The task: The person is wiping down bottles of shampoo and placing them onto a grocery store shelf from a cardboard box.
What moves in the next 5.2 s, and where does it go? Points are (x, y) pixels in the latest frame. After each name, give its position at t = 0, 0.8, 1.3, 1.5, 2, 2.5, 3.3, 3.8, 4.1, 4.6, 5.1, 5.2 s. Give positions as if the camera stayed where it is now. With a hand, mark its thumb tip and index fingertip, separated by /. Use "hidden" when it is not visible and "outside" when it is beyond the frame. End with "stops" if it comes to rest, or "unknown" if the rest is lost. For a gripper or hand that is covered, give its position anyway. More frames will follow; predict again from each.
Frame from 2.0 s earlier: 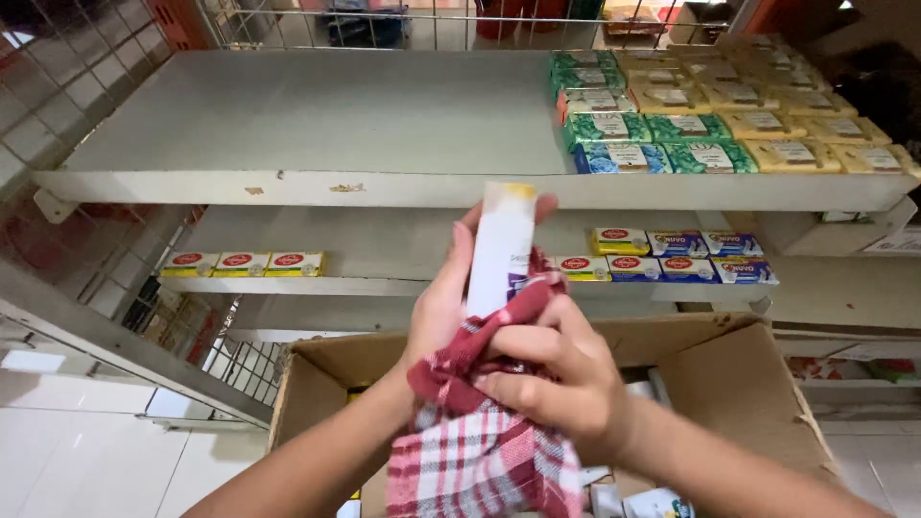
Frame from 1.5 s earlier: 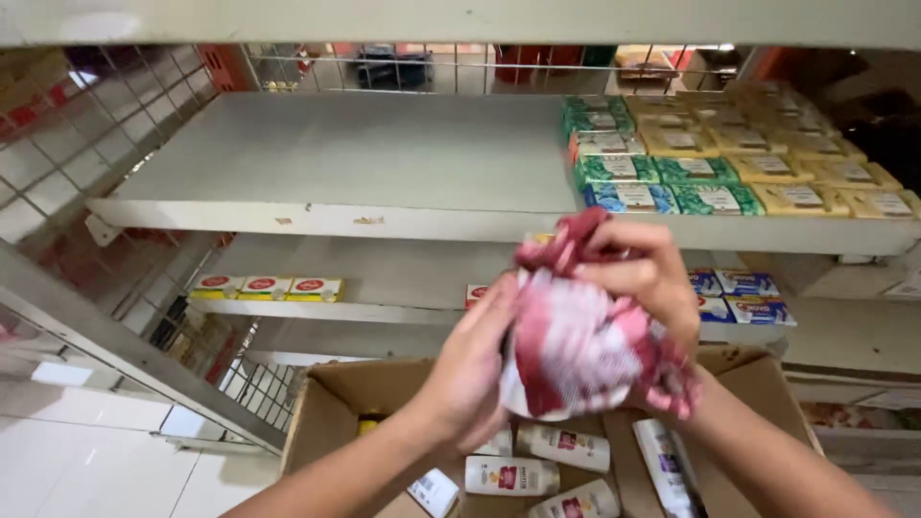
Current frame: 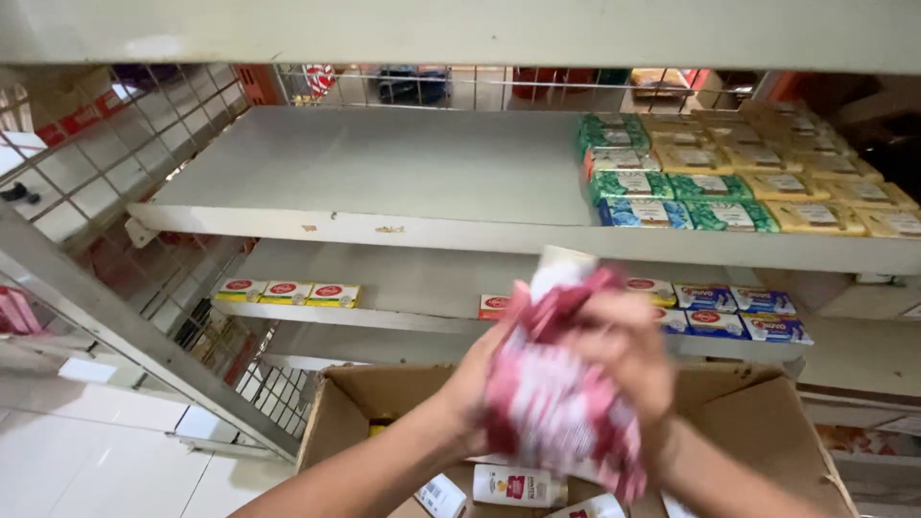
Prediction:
red and white checkered cloth: (558, 386) (525, 431) (560, 347) (552, 370) (649, 293) (636, 323) (655, 315) (601, 310) (547, 387) (598, 345) (541, 414) (543, 411)
white Pantene bottle with purple label: (554, 302) (539, 310) (542, 329) (543, 337) (546, 357) (532, 376) (551, 351) (528, 306) (514, 278) (522, 277) (491, 277) (491, 283)
left hand: (517, 288)/(588, 310) (514, 284)/(551, 294) (522, 297)/(560, 306) (513, 320)/(559, 328) (547, 322)/(576, 332) (544, 322)/(566, 328) (569, 341)/(555, 314) (530, 306)/(554, 288) (498, 283)/(560, 287) (489, 283)/(525, 260) (457, 269)/(511, 275) (446, 267)/(509, 275)
right hand: (552, 371)/(571, 324) (555, 391)/(541, 365) (556, 360)/(548, 326) (559, 355)/(563, 308) (639, 310)/(626, 278) (644, 358)/(629, 310) (623, 334)/(617, 281) (587, 379)/(586, 348) (542, 403)/(544, 307) (568, 404)/(562, 366) (543, 388)/(518, 340) (546, 384)/(525, 337)

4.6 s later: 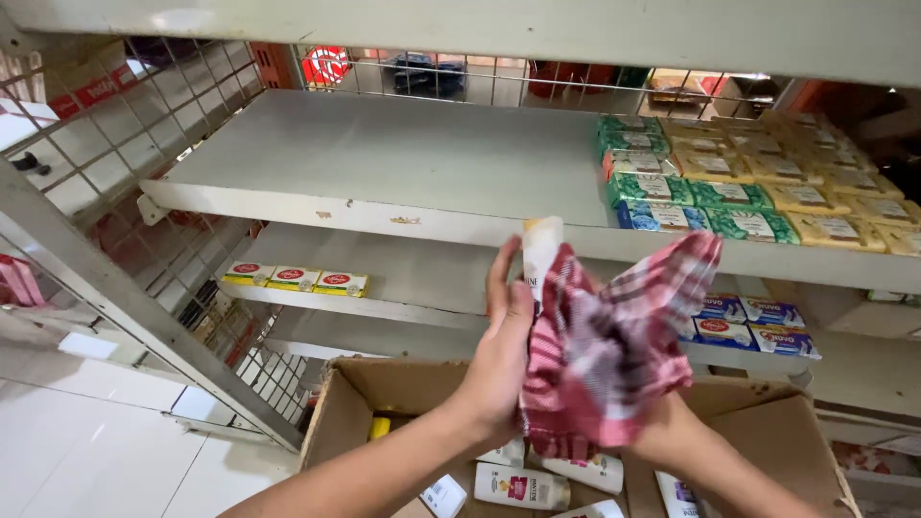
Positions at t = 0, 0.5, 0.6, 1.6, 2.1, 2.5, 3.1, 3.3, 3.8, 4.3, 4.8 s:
red and white checkered cloth: (612, 345) (563, 408) (565, 405) (635, 323) (628, 339) (609, 353) (662, 305) (661, 299) (627, 338) (618, 336) (724, 189)
white Pantene bottle with purple label: (543, 273) (511, 272) (512, 278) (552, 332) (541, 342) (535, 324) (505, 308) (557, 365) (573, 323) (555, 280) (504, 247)
left hand: (510, 278)/(545, 257) (479, 263)/(531, 271) (468, 260)/(529, 271) (531, 293)/(529, 280) (512, 290)/(558, 297) (499, 278)/(549, 291) (465, 262)/(527, 269) (542, 294)/(587, 335) (495, 292)/(528, 297) (548, 304)/(525, 254) (499, 279)/(472, 196)
right hand: (580, 403)/(575, 365) (561, 384)/(538, 335) (563, 380)/(545, 332) (582, 381)/(567, 347) (574, 376)/(557, 344) (574, 375)/(553, 348) (608, 361)/(634, 299) (651, 323)/(632, 306) (586, 384)/(580, 359) (553, 383)/(535, 350) (691, 225)/(686, 208)

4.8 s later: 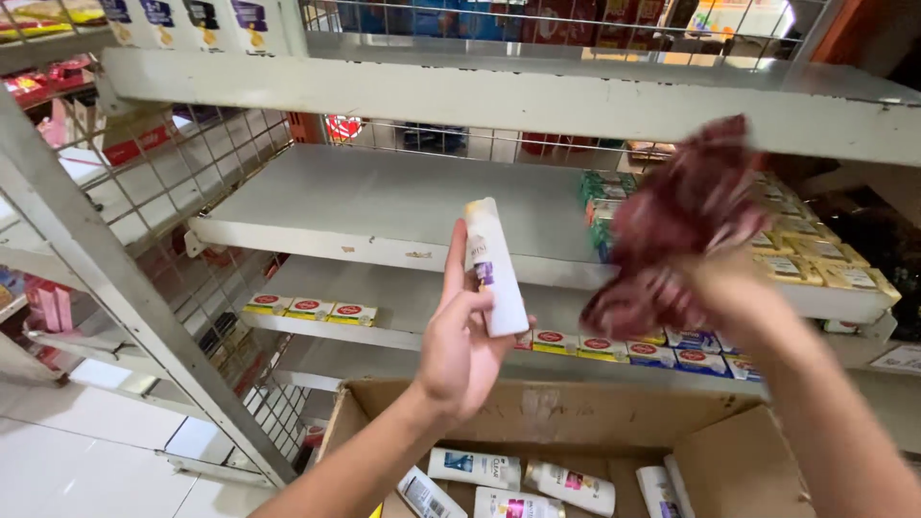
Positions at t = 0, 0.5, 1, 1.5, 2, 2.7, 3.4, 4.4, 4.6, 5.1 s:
red and white checkered cloth: (679, 227) (664, 199) stops
white Pantene bottle with purple label: (494, 269) (472, 223) (394, 92) (315, 14) (317, 17) (325, 18) (323, 13) hidden hidden hidden
white Pantene bottle with purple label: (658, 494) (658, 494) (658, 494) (658, 494) (658, 494) (658, 494) (658, 494) (658, 494) (658, 494) outside
left hand: (489, 296)/(467, 226) (490, 275)/(446, 205) (400, 154)/(351, 100) (324, 93)/(320, 56) (327, 110)/(320, 56) (325, 126)/(330, 66) (326, 125)/(327, 61) (505, 314)/(512, 308) (543, 499)/(535, 500) outside
right hand: (655, 258)/(651, 244) (671, 222)/(694, 232) (413, 143)/(414, 111) (338, 63)/(348, 54) (344, 70)/(353, 59) (352, 76)/(361, 66) (353, 71)/(358, 65) (572, 382)/(565, 364) (631, 494)/(632, 482) outside

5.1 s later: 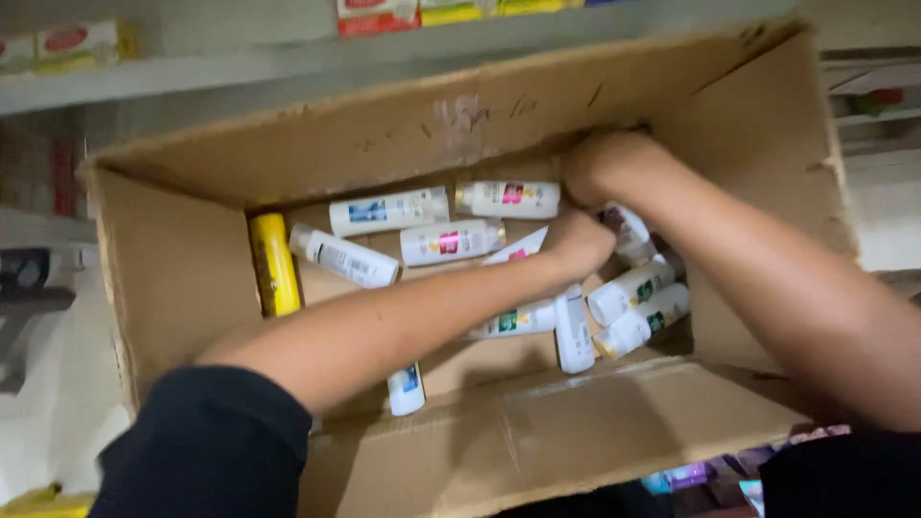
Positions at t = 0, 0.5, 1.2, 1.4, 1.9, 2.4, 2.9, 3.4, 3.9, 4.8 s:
red and white checkered cloth: hidden hidden hidden hidden hidden hidden hidden (173, 25) outside outside
white Pantene bottle with purple label: (627, 230) (676, 147) hidden hidden hidden hidden hidden hidden hidden hidden
left hand: (614, 241)/(604, 257) (602, 169)/(590, 148) outside outside outside outside outside outside outside outside
right hand: (587, 212)/(587, 191) (630, 136)/(630, 97) outside unknown

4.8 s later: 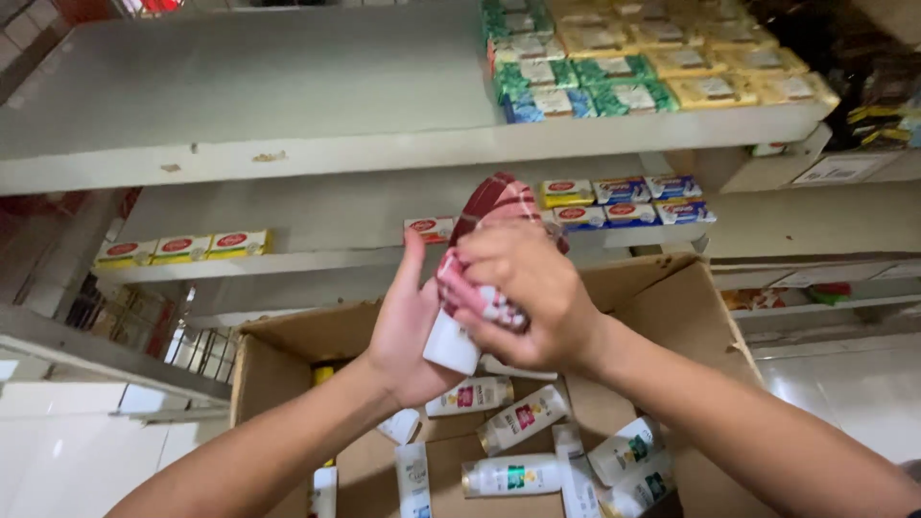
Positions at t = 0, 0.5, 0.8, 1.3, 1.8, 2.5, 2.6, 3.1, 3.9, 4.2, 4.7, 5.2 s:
red and white checkered cloth: (492, 248) (462, 269) (461, 245) (442, 279) (430, 261) (509, 207) (462, 255) (517, 198) (525, 224) (530, 232) (528, 227) (540, 235)
white Pantene bottle with purple label: (458, 331) (448, 327) (442, 325) (453, 210) (426, 257) (476, 248) (444, 260) (497, 251) (476, 268) (464, 261) (472, 263) (478, 262)
left hand: (407, 224)/(504, 241) (394, 225)/(498, 236) (388, 217)/(495, 221) (364, 202)/(494, 209) (409, 216)/(445, 179) (437, 273)/(458, 202) (417, 248)/(439, 182) (500, 309)/(492, 222) (493, 292)/(484, 209) (452, 263)/(479, 202) (484, 281)/(499, 216) (450, 254)/(485, 205)
right hand: (462, 307)/(471, 274) (438, 338)/(438, 309) (447, 314)/(446, 290) (427, 357)/(429, 342) (423, 327)/(448, 268) (508, 216)/(560, 141) (455, 272)/(513, 184) (536, 174)/(536, 144) (510, 217)/(525, 161) (526, 220)/(530, 167) (514, 212)/(529, 178) (548, 194)/(531, 149)

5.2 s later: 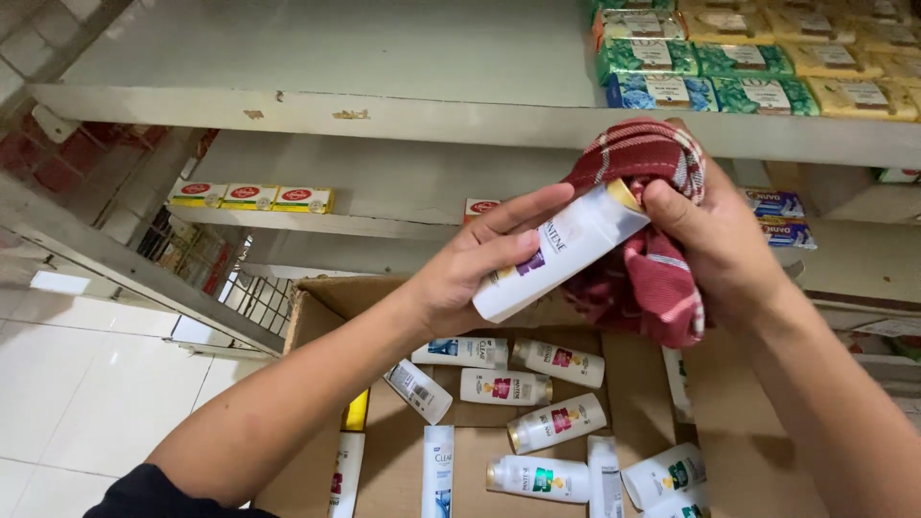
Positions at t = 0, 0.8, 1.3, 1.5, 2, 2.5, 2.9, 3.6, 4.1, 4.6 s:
red and white checkered cloth: (648, 230) (651, 239) (535, 292) (519, 300) (537, 290) (540, 281) (571, 240) (537, 302) (606, 260) (572, 275)
white Pantene bottle with purple label: (558, 252) (581, 254) (501, 176) (555, 176) (586, 199) (565, 224) (533, 245) (544, 236) (523, 265) (526, 260)
left hand: (532, 240)/(572, 192) (551, 250)/(584, 208) (473, 177)/(482, 116) (508, 192)/(544, 130) (531, 199)/(584, 149) (524, 192)/(589, 169) (501, 171)/(584, 170) (517, 196)/(553, 179) (521, 207)/(551, 172) (507, 196)/(558, 210)
right hand: (649, 187)/(630, 137) (695, 168)/(612, 166) (543, 292)/(571, 204) (518, 317)/(513, 270) (515, 345)/(546, 283) (531, 312)/(544, 278) (559, 246)/(540, 235) (542, 334)/(517, 317) (579, 245)/(588, 216) (549, 284)/(551, 256)

